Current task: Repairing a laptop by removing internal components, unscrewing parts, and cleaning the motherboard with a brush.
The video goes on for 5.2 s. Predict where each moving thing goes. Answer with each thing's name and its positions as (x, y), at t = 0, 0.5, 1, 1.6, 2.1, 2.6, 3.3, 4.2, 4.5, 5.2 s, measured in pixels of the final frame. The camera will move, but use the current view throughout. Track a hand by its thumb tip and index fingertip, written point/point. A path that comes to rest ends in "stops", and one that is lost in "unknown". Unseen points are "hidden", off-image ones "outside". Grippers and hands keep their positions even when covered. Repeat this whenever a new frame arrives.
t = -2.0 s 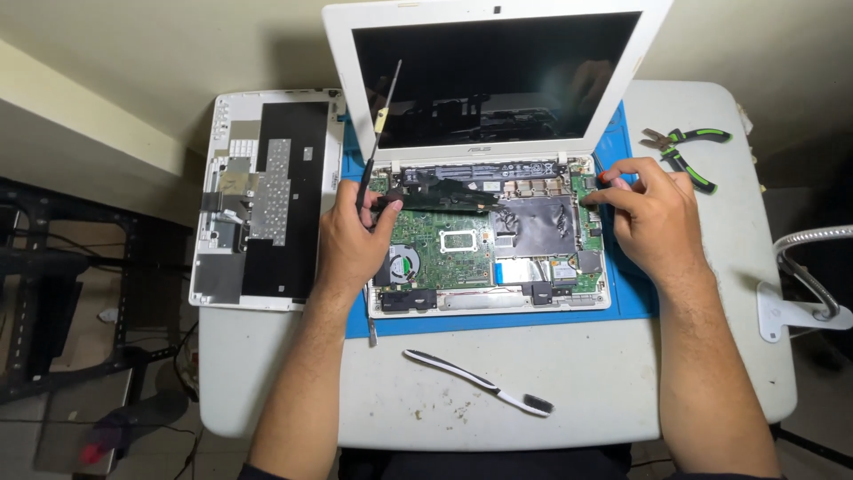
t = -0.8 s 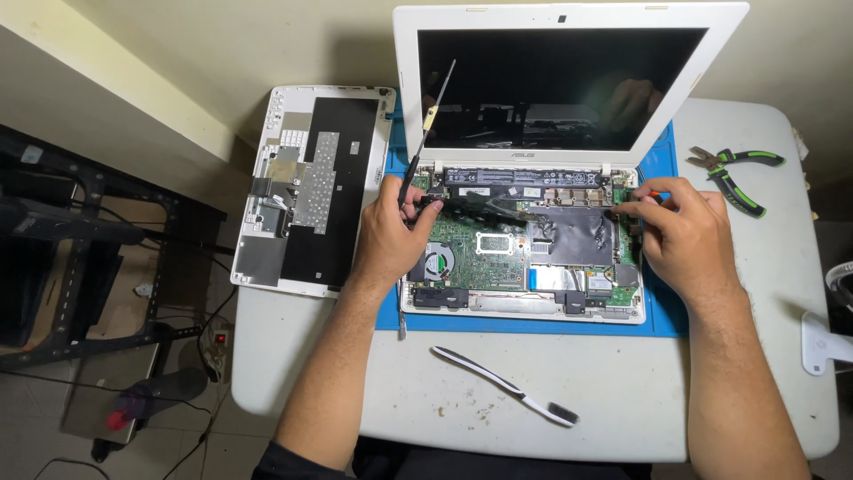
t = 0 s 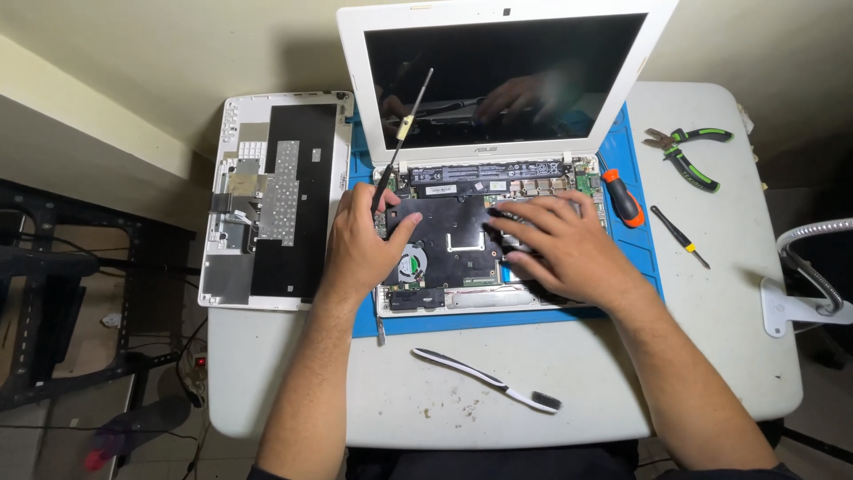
thin dark screwdriver with yellow tape: (400, 141) (426, 152) (376, 139) (408, 150) (403, 149) (424, 161) (437, 160) (455, 194) (484, 236) (477, 241)
black motherboard cover sheet: (446, 237) (448, 238) (429, 231) (423, 242) (438, 241) (439, 240) (451, 236) stops
left hand: (413, 216)/(383, 212) (422, 238)/(402, 216) (376, 207)/(361, 211) (391, 214)/(380, 211) (395, 224)/(381, 211) (407, 232)/(392, 220) (431, 242)/(405, 222) (431, 236)/(408, 239) (454, 255)/(426, 260) (455, 256)/(428, 263)
right hand: (504, 252)/(491, 222) (492, 266)/(488, 239) (439, 281)/(428, 230) (413, 272)/(405, 219) (452, 244)/(442, 210) (470, 251)/(461, 232) (494, 276)/(473, 269) (463, 316)/(447, 289) (506, 233)/(496, 221) (506, 230)/(508, 231)

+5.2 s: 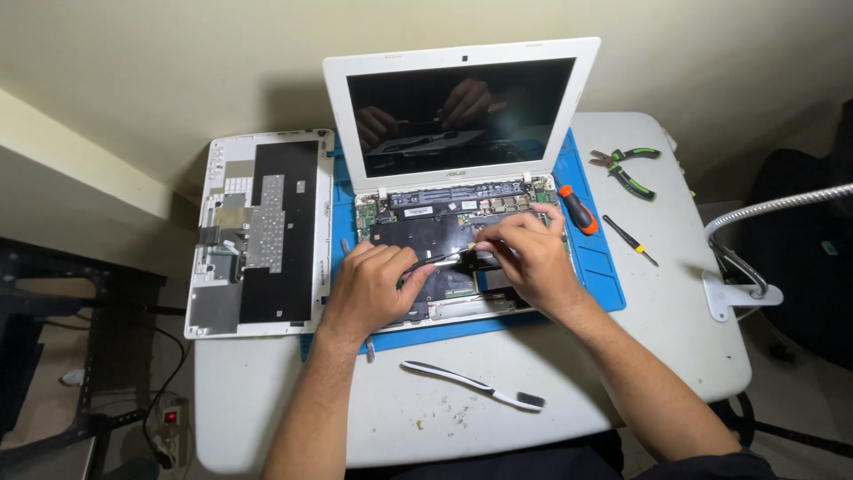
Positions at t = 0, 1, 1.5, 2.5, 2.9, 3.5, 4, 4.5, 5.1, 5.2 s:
thin dark screwdriver with yellow tape: (453, 253) (426, 219) (311, 172) (425, 222) (433, 228) (425, 224) (437, 233) (458, 242) stops
left hand: (434, 268)/(410, 277) (399, 244)/(377, 264) (302, 216)/(309, 219) (397, 243)/(392, 253) (408, 248)/(400, 256) (401, 243)/(393, 251) (411, 250)/(404, 257) (430, 258)/(423, 263) stops
right hand: (477, 241)/(479, 243) (575, 183)/(572, 178) (578, 183)/(578, 166) (584, 169)/(612, 170) (565, 181)/(590, 185) (585, 175)/(600, 173) (557, 187)/(575, 179) (510, 225)/(528, 214) stops

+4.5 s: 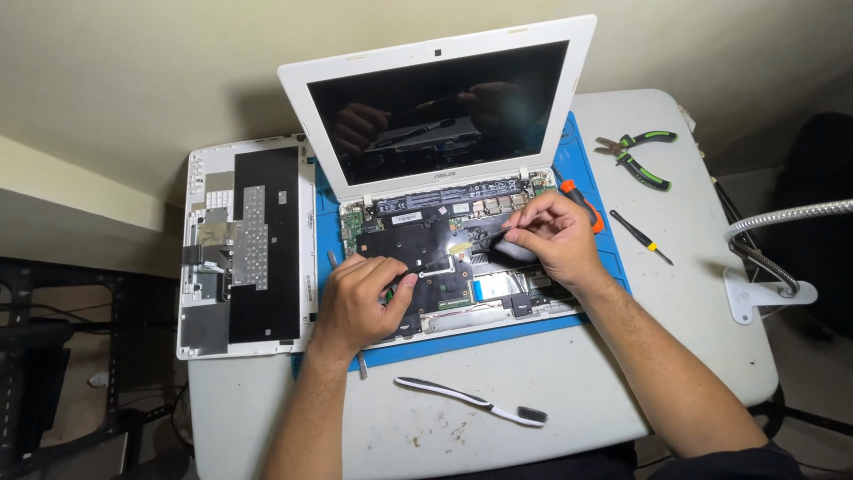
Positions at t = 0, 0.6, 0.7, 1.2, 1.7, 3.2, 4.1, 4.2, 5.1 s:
thin dark screwdriver with yellow tape: (445, 256) (447, 257) (447, 258) (447, 258) (450, 252) (545, 149) (565, 136) (554, 149) (554, 162)
left hand: (414, 276)/(409, 279) (414, 278)/(408, 284) (413, 279)/(408, 284) (411, 279)/(410, 290) (415, 273)/(414, 267) (546, 133)/(545, 136) (564, 138)/(574, 119) (531, 122)/(560, 131) (556, 118)/(555, 142)
right hand: (504, 231)/(524, 219) (507, 229)/(531, 218) (508, 228)/(531, 217) (505, 232)/(528, 219) (509, 225)/(531, 213) (556, 202)/(553, 186) (555, 204)/(546, 190) (557, 203)/(545, 185) (556, 202)/(557, 180)

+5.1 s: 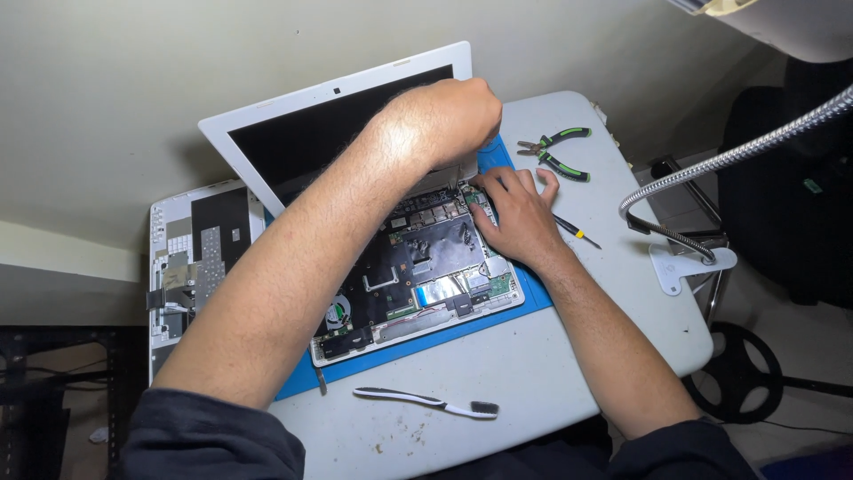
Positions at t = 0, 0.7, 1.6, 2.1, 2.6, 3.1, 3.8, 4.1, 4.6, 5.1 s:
thin dark screwdriver with yellow tape: (460, 171) (455, 174) (455, 177) (450, 162) (455, 170) (403, 176) (397, 262) (358, 248) (348, 246) (333, 246)
left hand: (454, 132)/(457, 153) (491, 146)/(460, 134) (451, 148)/(453, 147) (428, 134)/(442, 150) (438, 132)/(448, 154) (385, 169)/(384, 164) (371, 277)/(371, 275) (331, 275)/(329, 270) (324, 277)/(320, 270) (312, 280)/(307, 274)
right hand: (475, 206)/(475, 185) (475, 206)/(472, 186) (474, 206)/(471, 187) (475, 207)/(473, 188) (476, 207)/(472, 188) (489, 189)/(481, 178) (453, 228)/(448, 227) (487, 182)/(490, 174) (511, 184)/(505, 175) (515, 176)/(509, 161)

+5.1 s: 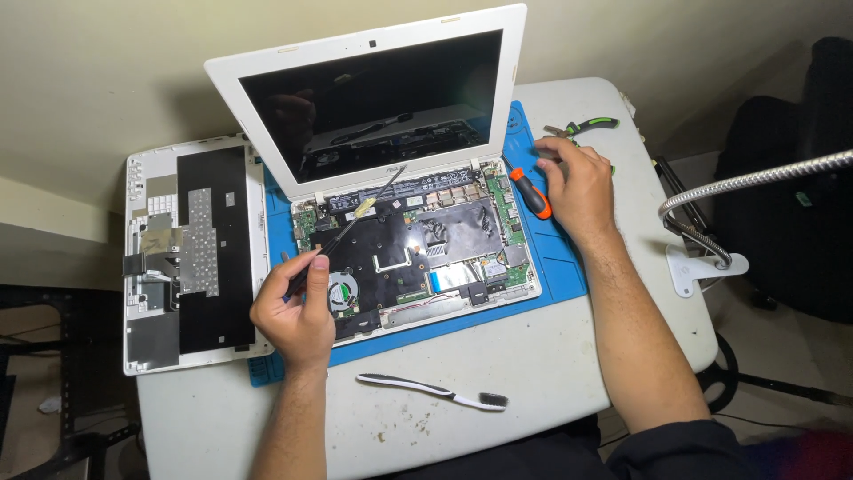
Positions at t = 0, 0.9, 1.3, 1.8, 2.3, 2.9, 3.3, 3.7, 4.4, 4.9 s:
thin dark screwdriver with yellow tape: (353, 221) (229, 243) (243, 238) (263, 269) stops
black and white toothbrush: (433, 389) (433, 389) (433, 389) (433, 389) (418, 349) (404, 188) (355, 194) (289, 200) (353, 190) (267, 208)
left hand: (322, 257)/(317, 250) (264, 257)/(270, 267) (279, 247)/(277, 256) (297, 258)/(282, 251) (390, 363)/(401, 343) (379, 205)/(403, 192) (328, 209)/(355, 199) (263, 211)/(287, 205) (326, 200)/(353, 201) (235, 221)/(271, 213)
right hand: (540, 161)/(536, 145) (537, 162)/(529, 179) (528, 160)/(535, 188) (526, 162)/(540, 192) (510, 173)/(514, 177) (517, 189)/(500, 160) stops

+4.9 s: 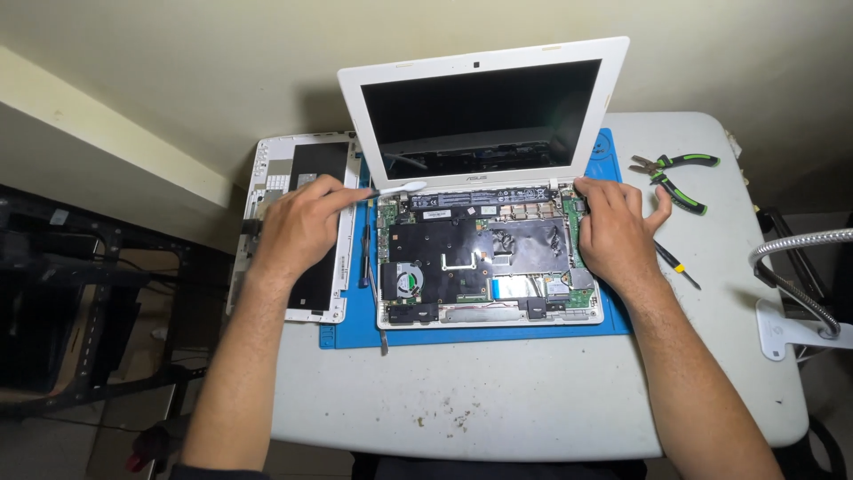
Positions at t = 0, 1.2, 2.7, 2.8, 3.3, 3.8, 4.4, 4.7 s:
black and white toothbrush: (363, 196) (339, 218) (319, 233) (327, 237) (328, 276) (353, 286) (386, 268) (390, 272)
left hand: (336, 203)/(365, 201) (301, 229)/(341, 213) (278, 245)/(320, 231) (295, 250)/(326, 234) (295, 290)/(325, 272) (301, 303)/(350, 283) (388, 284)/(384, 261) (393, 286)/(389, 264)

